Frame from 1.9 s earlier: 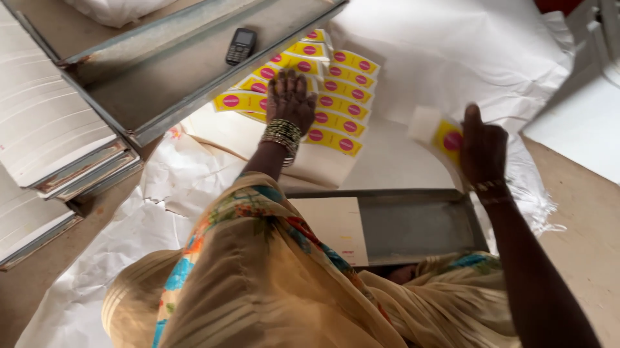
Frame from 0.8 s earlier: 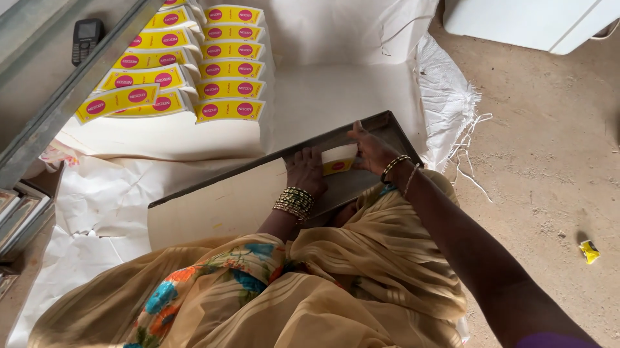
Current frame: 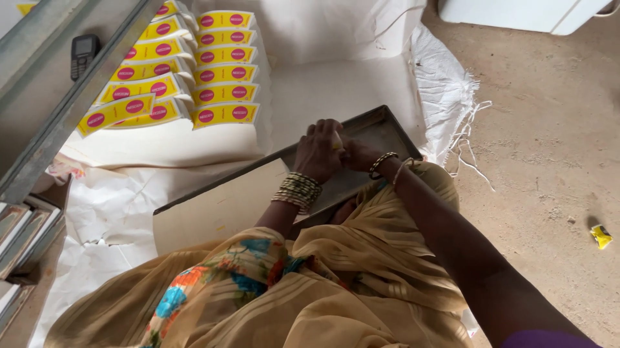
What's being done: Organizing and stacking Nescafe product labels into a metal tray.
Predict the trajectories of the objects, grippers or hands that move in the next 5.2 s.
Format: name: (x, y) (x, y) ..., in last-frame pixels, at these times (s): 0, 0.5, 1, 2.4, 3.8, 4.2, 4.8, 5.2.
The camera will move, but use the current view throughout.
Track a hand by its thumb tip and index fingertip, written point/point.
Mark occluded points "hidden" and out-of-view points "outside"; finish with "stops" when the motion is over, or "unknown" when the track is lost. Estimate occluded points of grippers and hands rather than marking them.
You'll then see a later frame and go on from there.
stack of yellow Nescafe labels: (336, 143) (335, 149) (336, 143) (309, 182) hidden hidden hidden hidden
left hand: (342, 154)/(339, 129) (321, 161)/(317, 145) (324, 157)/(317, 145) (237, 188)/(233, 173) unknown
right hand: (339, 157)/(337, 148) (355, 155)/(346, 129) (345, 145)/(341, 116) (301, 186)/(309, 157) (292, 198)/(282, 141) (296, 207)/(286, 149) (254, 38)/(262, 43) (227, 12)/(240, 15)

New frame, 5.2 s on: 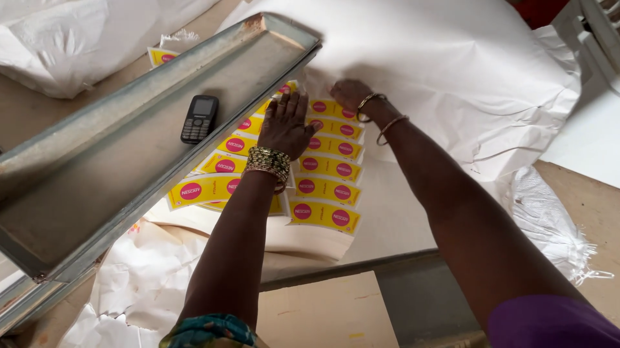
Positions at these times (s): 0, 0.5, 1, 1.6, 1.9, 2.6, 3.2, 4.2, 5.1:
stack of yellow Nescafe labels: (334, 109) (324, 104) (327, 102) (439, 180) (422, 310) outside outside outside outside
left hand: (319, 126)/(303, 92) (318, 119)/(302, 89) (308, 123)/(307, 93) (314, 124)/(308, 96) (377, 256)/(360, 199) (282, 336)/(282, 305) (283, 334)/(282, 298) (282, 314)/(279, 306) (274, 327)/(275, 306)
right hand: (330, 87)/(338, 91) (311, 82)/(331, 101) (319, 82)/(333, 90) (450, 174)/(469, 163) (398, 228)/(403, 251) (331, 324)/(326, 305) (331, 327)/(333, 278) (339, 315)/(333, 295) (341, 325)/(332, 305)

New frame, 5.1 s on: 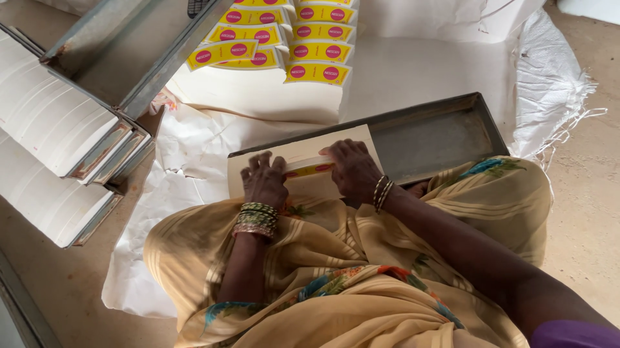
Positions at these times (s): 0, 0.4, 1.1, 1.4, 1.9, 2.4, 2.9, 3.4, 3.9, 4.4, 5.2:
stack of yellow Nescafe labels: (308, 167) (305, 166) (385, 113) (393, 146) (391, 157) (390, 157) (390, 157) hidden hidden hidden hidden
left hand: (282, 179)/(282, 164) (283, 176)/(282, 160) (294, 153)/(277, 125) (290, 154)/(284, 136) (287, 156)/(282, 139) (287, 156)/(283, 143) (287, 157)/(283, 145) (297, 24)/(287, 20) (306, 8)/outside (303, 12)/outside (302, 11)/outside
right hand: (334, 170)/(323, 151) (332, 171)/(321, 148) (396, 130)/(402, 127) (393, 151)/(398, 141) (385, 154)/(396, 145) (379, 134)/(377, 121) (366, 137)/(364, 127) (380, 78)/(380, 71) outside outside outside

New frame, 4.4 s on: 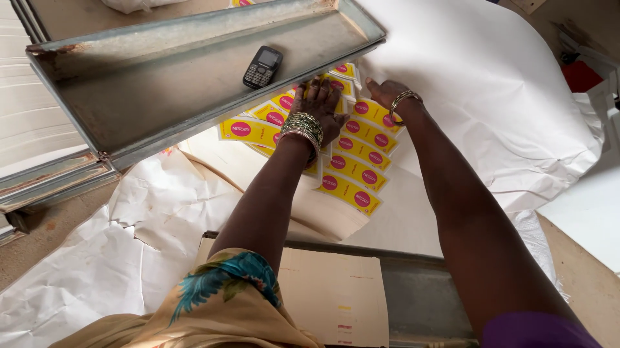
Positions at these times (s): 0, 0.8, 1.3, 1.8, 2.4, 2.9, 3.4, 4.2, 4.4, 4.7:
thick stack of yellow Nescafe labels: (375, 113) (376, 114) (385, 96) (370, 108) (378, 110) (380, 118) (479, 104) (363, 325) outside outside
left hand: (348, 114)/(336, 86) (347, 114)/(339, 86) (344, 111)/(336, 83) (342, 112)/(333, 83) (350, 113)/(340, 85) (345, 114)/(336, 86) (342, 118)/(335, 88) (331, 276)/(331, 256) (315, 286)/(311, 259) outside/(317, 311)
right hand: (367, 80)/(376, 103) (364, 94)/(369, 97) (361, 84)/(377, 87) (377, 77)/(381, 98) (387, 77)/(392, 103) (370, 120)/(368, 115) (472, 95)/(476, 90) (352, 279)/(348, 269) (330, 295)/(337, 277) (328, 345)/(358, 313)

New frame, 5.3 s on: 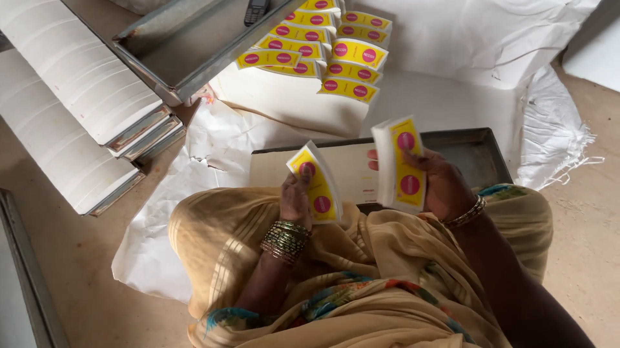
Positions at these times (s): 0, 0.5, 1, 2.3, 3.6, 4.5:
thick stack of yellow Nescafe labels: (399, 166) (333, 183) (384, 182) (528, 208) (530, 203) (519, 204)
left hand: (309, 165)/(316, 164) (307, 167)/(324, 156) (377, 182)/(368, 167) (497, 217)/(511, 192) (499, 212)/(504, 184) (488, 209)/(503, 187)
right hand: (411, 151)/(388, 147) (331, 177)/(343, 143) (397, 204)/(400, 183) (520, 229)/(542, 190) outside/(576, 192) (533, 224)/(548, 186)

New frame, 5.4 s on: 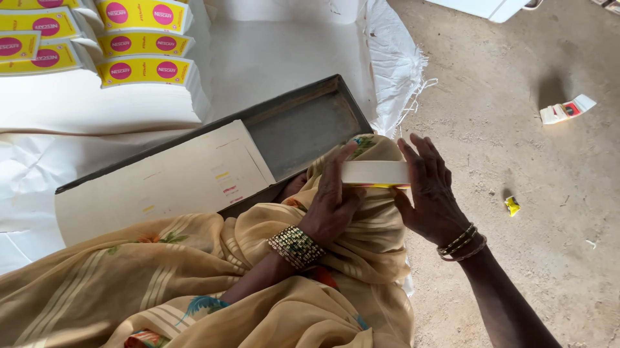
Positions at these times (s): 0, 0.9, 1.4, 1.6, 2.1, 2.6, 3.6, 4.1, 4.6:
thick stack of yellow Nescafe labels: (373, 174) (412, 176) (388, 163) (386, 163) (384, 164) (373, 162) (290, 141) stops
left hand: (360, 195)/(346, 141) (414, 198)/(419, 152) (358, 181)/(367, 147) (349, 177)/(356, 145) (352, 175)/(354, 150) (345, 169)/(348, 133) (169, 165)/(162, 142) (178, 170)/(173, 148) (182, 168)/(175, 151)
right hand: (392, 194)/(403, 141) (395, 198)/(404, 163) (401, 177)/(411, 136) (401, 177)/(414, 133) (409, 180)/(422, 135) (378, 180)/(382, 145) (281, 142)/(298, 133) (271, 130)/(261, 111) (274, 128)/(263, 106)

